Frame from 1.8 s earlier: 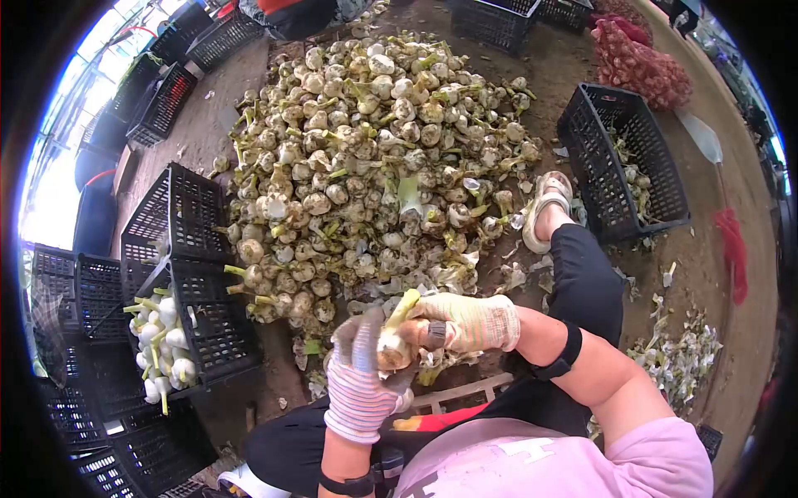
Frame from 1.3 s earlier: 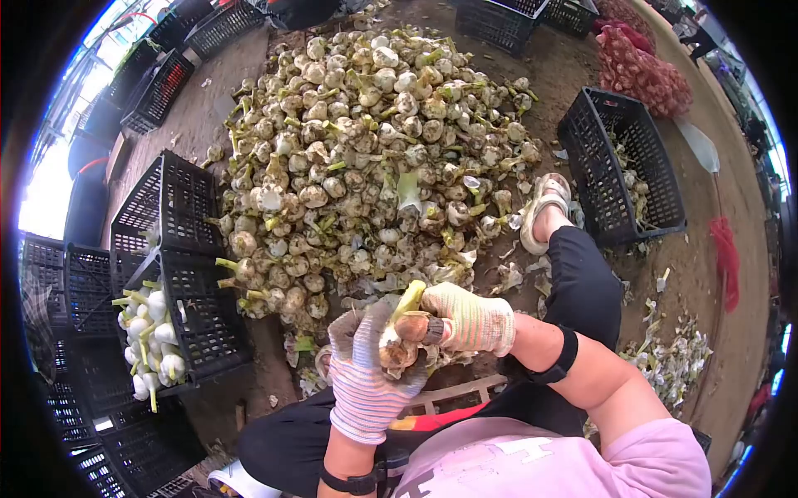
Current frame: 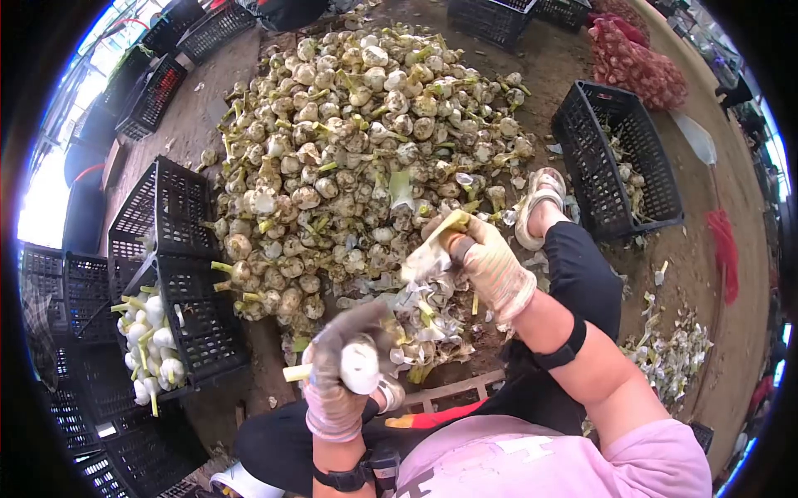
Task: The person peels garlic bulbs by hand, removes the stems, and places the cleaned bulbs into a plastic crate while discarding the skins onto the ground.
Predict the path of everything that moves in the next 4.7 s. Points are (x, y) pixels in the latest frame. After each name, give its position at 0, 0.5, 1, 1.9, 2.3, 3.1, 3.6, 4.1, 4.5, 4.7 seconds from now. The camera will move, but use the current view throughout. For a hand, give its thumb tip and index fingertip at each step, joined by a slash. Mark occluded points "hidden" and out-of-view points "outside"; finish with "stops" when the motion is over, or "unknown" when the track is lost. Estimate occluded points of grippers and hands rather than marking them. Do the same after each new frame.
garlic bulb: (358, 366) (371, 348) (357, 369) (367, 337) (372, 344) (365, 323) (300, 320) hidden hidden hidden
garlic bulb: hidden hidden hidden hidden hidden hidden hidden hidden (355, 283) (356, 300)
left hand: (335, 338)/(373, 310) (371, 340)/(351, 289) (311, 349)/(342, 294) (376, 344)/(349, 316) (376, 342)/(358, 322) (350, 330)/(331, 293) (274, 336)/(275, 303) (359, 308)/(352, 296) (356, 284)/(352, 272) (377, 308)/(343, 269)
right hand: (433, 257)/(416, 241) (399, 373)/(401, 342) (401, 356)/(398, 340) (399, 368)/(398, 347) (414, 369)/(407, 354) (388, 326)/(382, 304) (400, 303)/(381, 290) (413, 264)/(405, 269) (407, 273)/(397, 250) (385, 288)/(385, 302)

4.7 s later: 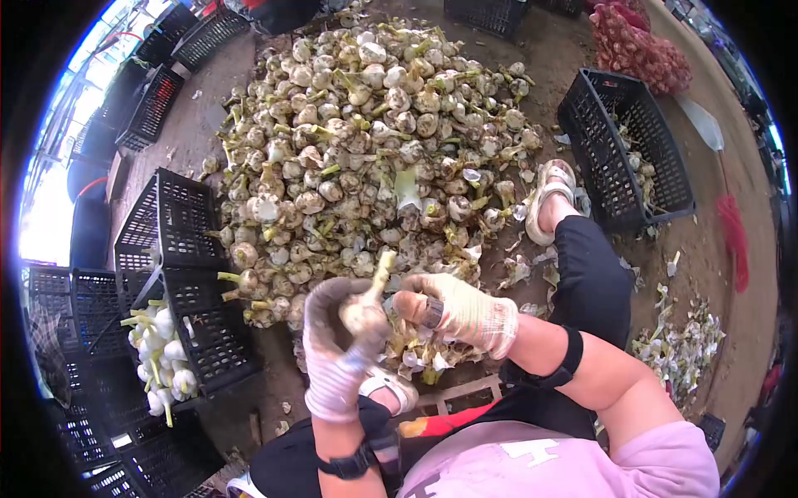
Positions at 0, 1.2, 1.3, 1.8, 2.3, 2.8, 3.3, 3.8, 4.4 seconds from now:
garlic bulb: (363, 315) (370, 353) (374, 345) (377, 361) (374, 337) (329, 357) (373, 344) (377, 331) (367, 336)
left hand: (384, 322)/(348, 283) (395, 372)/(343, 306) (405, 353)/(351, 310) (337, 339)/(394, 302) (352, 350)/(357, 299) (307, 391)/(315, 315) (347, 349)/(351, 304) (361, 363)/(346, 326) (351, 363)/(339, 328)
right hand: (392, 301)/(393, 314) (409, 345)/(390, 341) (396, 332)/(384, 322) (422, 350)/(400, 339) (415, 336)/(392, 330) (435, 324)/(406, 293) (399, 310)/(389, 302) (427, 264)/(417, 262) (405, 366)/(386, 337)

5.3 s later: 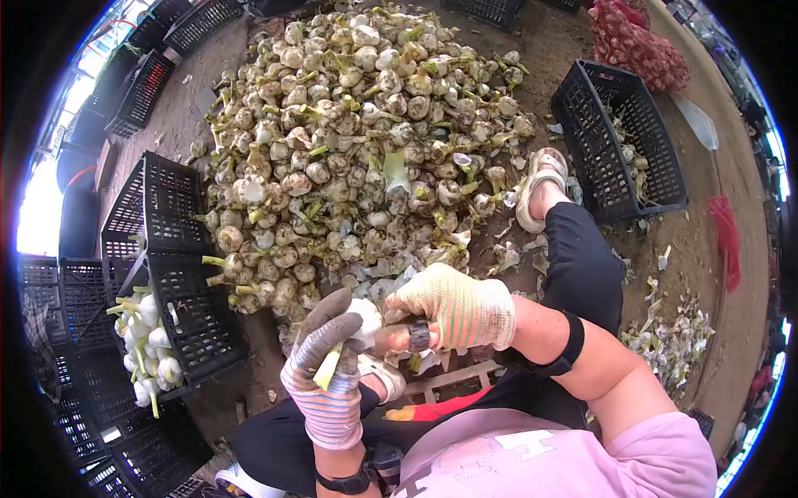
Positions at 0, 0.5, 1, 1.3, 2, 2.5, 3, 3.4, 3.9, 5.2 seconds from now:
garlic bulb: (362, 321) (347, 334) (357, 333) (329, 334) (349, 324) (334, 324) (294, 332) hidden hidden hidden
left hand: (367, 346)/(354, 320) (336, 361)/(334, 348) (352, 366)/(348, 344) (304, 366)/(303, 344) (358, 344)/(348, 334) (328, 345)/(320, 332) (253, 360)/(252, 323) (311, 264)/(299, 260) (520, 313)/(510, 296) (504, 259)/(475, 217)
right hand: (392, 335)/(385, 326) (388, 334)/(388, 329) (387, 343)/(390, 339) (380, 317)/(378, 303) (372, 330)/(360, 309) (368, 323)/(355, 307) (408, 341)/(396, 335) (414, 317)/(415, 283) (623, 172)/(595, 139) (534, 261)/(510, 256)

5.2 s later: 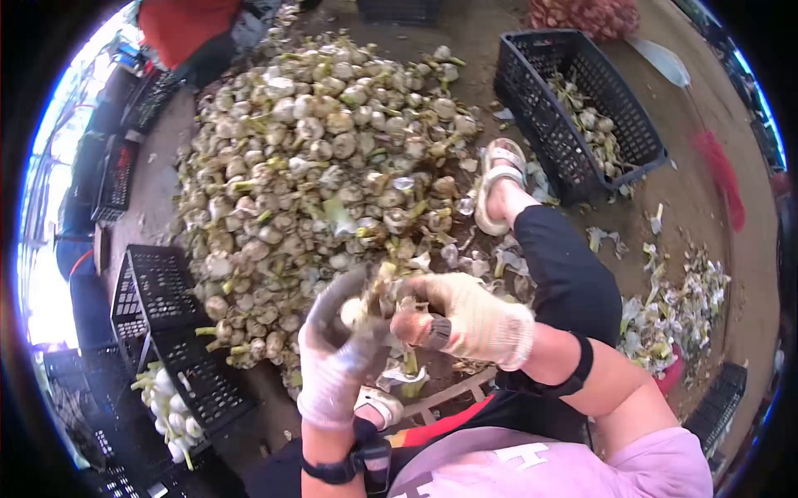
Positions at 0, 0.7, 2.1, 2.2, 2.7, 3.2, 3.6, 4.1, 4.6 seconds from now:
garlic bulb: (358, 312) (326, 397) (299, 384) (308, 376) (319, 387) (277, 390) (284, 375) (306, 381) (303, 371)
left hand: (386, 322)/(363, 278) (366, 407)/(315, 365) (281, 385)/(283, 337) (308, 375)/(283, 336) (304, 397)/(306, 341) (248, 372)/(266, 338) (252, 357)/(277, 328) (266, 373)/(299, 342) (290, 350)/(314, 329)
right hand: (396, 330)/(389, 318) (340, 385)/(334, 385) (339, 371)/(324, 368) (344, 365)/(329, 361) (353, 369)/(337, 372) (372, 396)/(349, 397) (367, 398)/(346, 358) (330, 382)/(328, 379) (340, 387)/(291, 368)

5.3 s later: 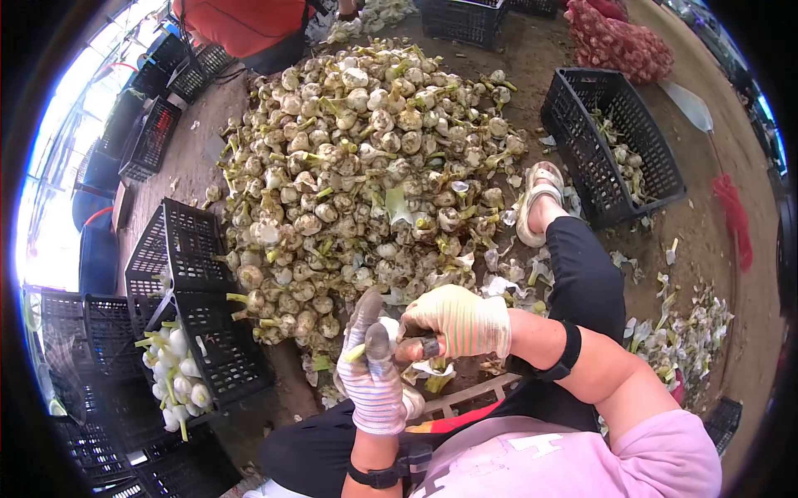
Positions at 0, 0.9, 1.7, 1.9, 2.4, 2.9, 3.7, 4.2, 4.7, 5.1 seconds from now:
garlic bulb: (385, 334) (278, 348) hidden hidden hidden hidden hidden hidden hidden hidden
garlic bulb: hidden hidden hidden hidden (383, 260) (422, 352) (399, 313) (394, 367) (393, 345) (355, 373)
left hand: (378, 327)/(370, 299) (245, 341)/(260, 323) (399, 255)/(371, 243) (403, 265)/(384, 252) (396, 263)/(381, 248) (448, 363)/(413, 339) (393, 321)/(391, 291) (351, 350)/(397, 301) (397, 334)/(390, 303) (299, 340)/(345, 305)
right hand: (411, 351)/(411, 336) (376, 373)/(381, 356) (439, 341)/(421, 313) (436, 334)/(413, 301) (449, 242)/(438, 231) (442, 309)/(415, 327) (429, 319)/(406, 318) (446, 265)/(430, 261) (425, 364)/(421, 329) (429, 399)/(437, 400)

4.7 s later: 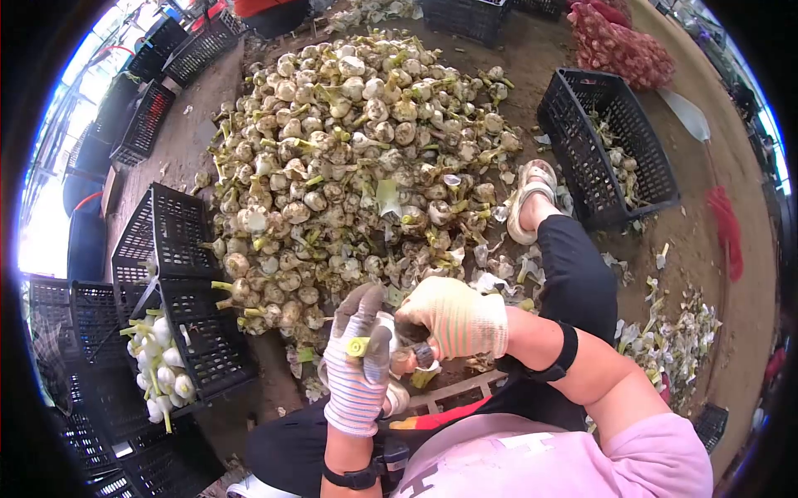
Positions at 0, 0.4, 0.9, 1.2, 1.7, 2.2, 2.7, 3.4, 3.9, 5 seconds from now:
garlic bulb: (380, 339) (340, 367) (294, 332) hidden hidden hidden hidden hidden hidden hidden
garlic bulb: hidden hidden hidden hidden (424, 218) (409, 329) (365, 330) (358, 343) (341, 352) (358, 322)
left hand: (385, 327)/(378, 295) (284, 331)/(332, 296) (242, 330)/(267, 298) (187, 295)/(194, 273) (409, 225)/(410, 203) (435, 355)/(406, 282) (340, 305)/(385, 274) (317, 326)/(350, 278) (315, 316)/(349, 282) (310, 307)/(341, 279)
right hand: (413, 359)/(409, 323) (417, 396)/(425, 397) (405, 390)/(396, 384) (439, 376)/(418, 357) (448, 271)/(453, 242) (422, 296)/(404, 297) (424, 320)/(393, 317) (469, 273)/(440, 278) (418, 343)/(377, 292) (403, 307)/(387, 286)

